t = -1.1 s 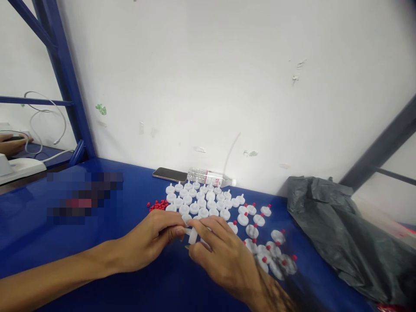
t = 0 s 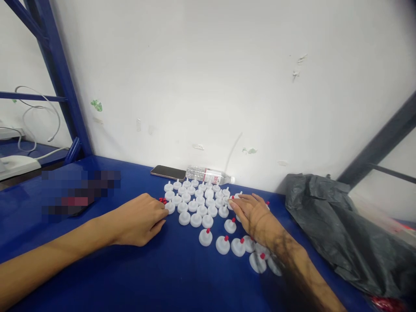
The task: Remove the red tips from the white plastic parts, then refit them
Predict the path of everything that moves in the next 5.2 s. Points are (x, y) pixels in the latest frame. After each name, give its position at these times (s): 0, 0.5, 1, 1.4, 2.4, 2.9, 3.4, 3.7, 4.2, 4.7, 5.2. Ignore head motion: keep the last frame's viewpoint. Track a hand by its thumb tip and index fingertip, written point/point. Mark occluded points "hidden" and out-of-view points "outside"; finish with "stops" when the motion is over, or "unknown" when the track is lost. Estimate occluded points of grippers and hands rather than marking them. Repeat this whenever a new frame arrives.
white plastic part: (224, 211) (224, 211) (224, 211) (222, 212) (205, 237) (201, 230) (198, 228) (232, 205) (236, 209) hidden hidden
small red tip: hidden hidden hidden hidden hidden (188, 226) (186, 224) (223, 201) (232, 204) hidden hidden
left hand: (162, 218)/(156, 225) (167, 221)/(163, 224) (169, 224)/(165, 227) (173, 219)/(177, 221) (184, 239)/(197, 237) (184, 230)/(191, 225) unknown
right hand: (236, 204)/(226, 205) (236, 206)/(228, 207) (232, 207)/(227, 208) (227, 206)/(225, 208) (189, 255)/(197, 237) (193, 242)/(192, 234) (192, 233)/(189, 221) (224, 204)/(221, 200) (225, 204)/(224, 203) (223, 207)/(221, 203) (217, 216)/(207, 209)

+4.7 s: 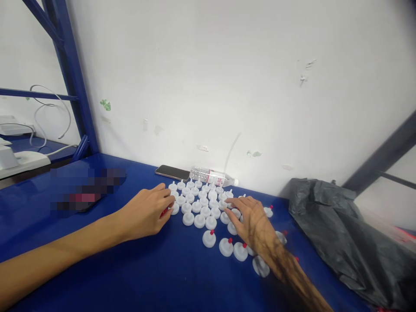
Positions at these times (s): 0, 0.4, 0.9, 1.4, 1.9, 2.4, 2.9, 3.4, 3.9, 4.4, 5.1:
white plastic part: (225, 218) (225, 217) (224, 216) (205, 223) (200, 226) (196, 233) (213, 217) (225, 205) hidden hidden hidden
small red tip: hidden hidden (180, 209) (192, 217) (190, 220) (203, 211) (213, 203) (223, 196) hidden hidden hidden
small red tip: hidden hidden hidden hidden hidden hidden (146, 258) (156, 249) hidden hidden hidden
left hand: (169, 207)/(166, 211) (167, 211)/(164, 216) (177, 213)/(179, 214) (189, 216)/(193, 219) (192, 222)/(194, 223) (187, 227)/(184, 239) (192, 223)/(182, 236) (162, 255)/(162, 250) (177, 237)/(175, 240) (185, 229)/(188, 231) (184, 226)/(188, 229)
right hand: (227, 209)/(225, 205) (222, 218)/(211, 210) (220, 217)/(214, 209) (207, 236)/(192, 232) (207, 238)/(193, 236) (202, 241)/(190, 249) unknown

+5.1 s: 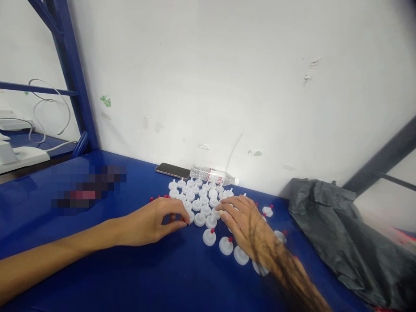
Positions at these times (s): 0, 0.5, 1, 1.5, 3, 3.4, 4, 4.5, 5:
white plastic part: (211, 222) (214, 215) (204, 226) (204, 225) (228, 214) (218, 222) hidden hidden hidden
white plastic part: hidden hidden hidden hidden hidden hidden (203, 211) (202, 221) (199, 225)
small red tip: hidden (188, 215) (190, 213) (191, 219) (222, 209) (220, 208) hidden hidden hidden
left hand: (186, 225)/(190, 227) (189, 220)/(191, 222) (191, 216)/(194, 216) (191, 221)/(195, 220) (172, 213)/(154, 221) (167, 224)/(155, 233) (172, 227)/(173, 233) (183, 214)/(192, 210) (187, 222)/(197, 220)
right hand: (225, 213)/(215, 211) (215, 223)/(211, 214) (208, 231)/(195, 223) (207, 233)/(191, 222) (224, 211)/(220, 208) (219, 216)/(218, 218) (209, 216)/(200, 207) (205, 225)/(196, 221) (201, 232)/(196, 231)

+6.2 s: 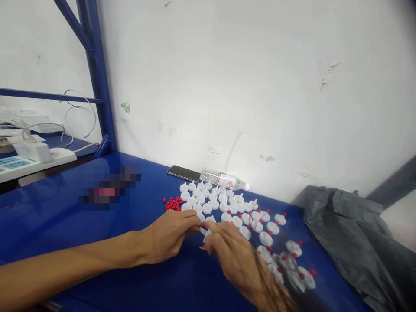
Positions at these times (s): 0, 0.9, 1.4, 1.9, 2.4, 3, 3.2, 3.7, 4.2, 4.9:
white plastic part: (206, 232) (223, 204) hidden hidden hidden hidden hidden hidden hidden hidden
white plastic part: (209, 223) (209, 223) (209, 223) (209, 223) (209, 223) (210, 215) (209, 218) (206, 213) (204, 218) (212, 209)
small red tip: (210, 211) (222, 192) hidden hidden hidden hidden hidden hidden hidden hidden
small red tip: hidden hidden hidden hidden (190, 204) (194, 207) (195, 208) (198, 211) (196, 213) (205, 206)
left hand: (188, 227)/(193, 236) (180, 211)/(176, 212) (179, 211)/(176, 214) (187, 208)/(184, 211) (190, 205)/(192, 208) (193, 215)/(202, 213) (193, 218)/(202, 217) (194, 213)/(201, 211) (192, 214)/(196, 218) (193, 216)/(193, 220)
right hand: (212, 241)/(204, 251) (225, 203)/(215, 195) (220, 210)/(211, 209) (220, 209)/(216, 216) (213, 218)/(211, 216) (204, 221)/(206, 213) (199, 229)/(206, 214) (202, 225)/(202, 214) (204, 227)/(201, 228) (215, 216)/(204, 200)

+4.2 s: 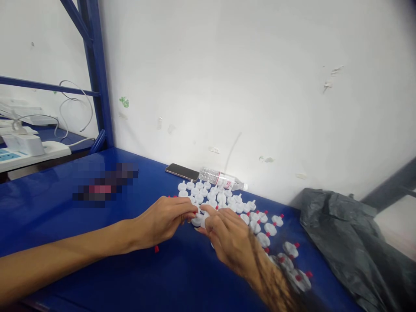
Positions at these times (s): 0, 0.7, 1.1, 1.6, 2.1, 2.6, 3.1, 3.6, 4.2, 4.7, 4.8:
white plastic part: (203, 218) (212, 209) (218, 217) (211, 227) stops
white plastic part: (196, 221) (196, 221) (196, 221) (196, 221) (204, 215) (206, 215) (203, 213) (201, 217) (247, 194) (279, 199) (277, 203)
small red tip: (196, 213) (205, 206) (212, 216) hidden hidden hidden hidden hidden (214, 221) stops
small red tip: (157, 249) (157, 249) (171, 229) (184, 211) (195, 197) (199, 204) (198, 209) (217, 198) (238, 185) (274, 192) (273, 196)
left hand: (192, 214)/(195, 218) (193, 216)/(192, 220) (169, 258)/(169, 254) (192, 229)/(187, 233) (196, 198)/(196, 197) (200, 204)/(197, 205) (199, 209)/(198, 212) (197, 210)/(188, 225) (187, 197)/(184, 203) (184, 200)/(185, 202) (185, 200)/(186, 203)
right hand: (204, 227)/(201, 229) (215, 216)/(204, 200) (212, 217)/(211, 216) (209, 219)/(206, 214) (202, 224)/(199, 212) (208, 223)/(203, 212) (207, 224)/(203, 221) (213, 231)/(199, 232) (246, 198)/(237, 187) (273, 198)/(271, 191) (272, 200)/(270, 196)

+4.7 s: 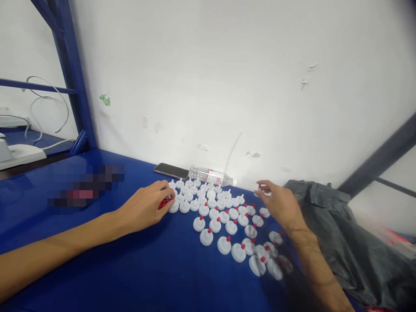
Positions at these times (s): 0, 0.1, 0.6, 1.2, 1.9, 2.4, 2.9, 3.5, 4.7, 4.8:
white plastic part: (265, 192) (264, 196) (257, 204) hidden hidden hidden hidden hidden hidden hidden
white plastic part: hidden hidden hidden hidden (213, 202) (198, 211) (195, 218) (191, 224) (265, 213) (265, 212)
small red tip: (259, 186) (258, 190) (253, 199) hidden hidden hidden hidden hidden hidden hidden
small red tip: hidden hidden hidden hidden (177, 208) (184, 207) (188, 217) (182, 221) (269, 209) (268, 207)
left hand: (171, 200)/(173, 202) (171, 200)/(173, 203) (173, 200)/(175, 205) (167, 206)/(165, 211) (179, 210)/(182, 212) (186, 212)/(189, 205) (187, 218)/(189, 215) (180, 221)/(174, 232) (169, 207)/(169, 213) (171, 207)/(172, 211)
right hand: (258, 191)/(256, 185) (258, 194)/(256, 190) (256, 199)/(257, 201) (237, 187)/(235, 190) (216, 201)/(213, 203) (192, 217)/(191, 202) (189, 222)/(189, 208) (185, 230)/(182, 220) (272, 213)/(275, 216) (270, 207)/(276, 214)

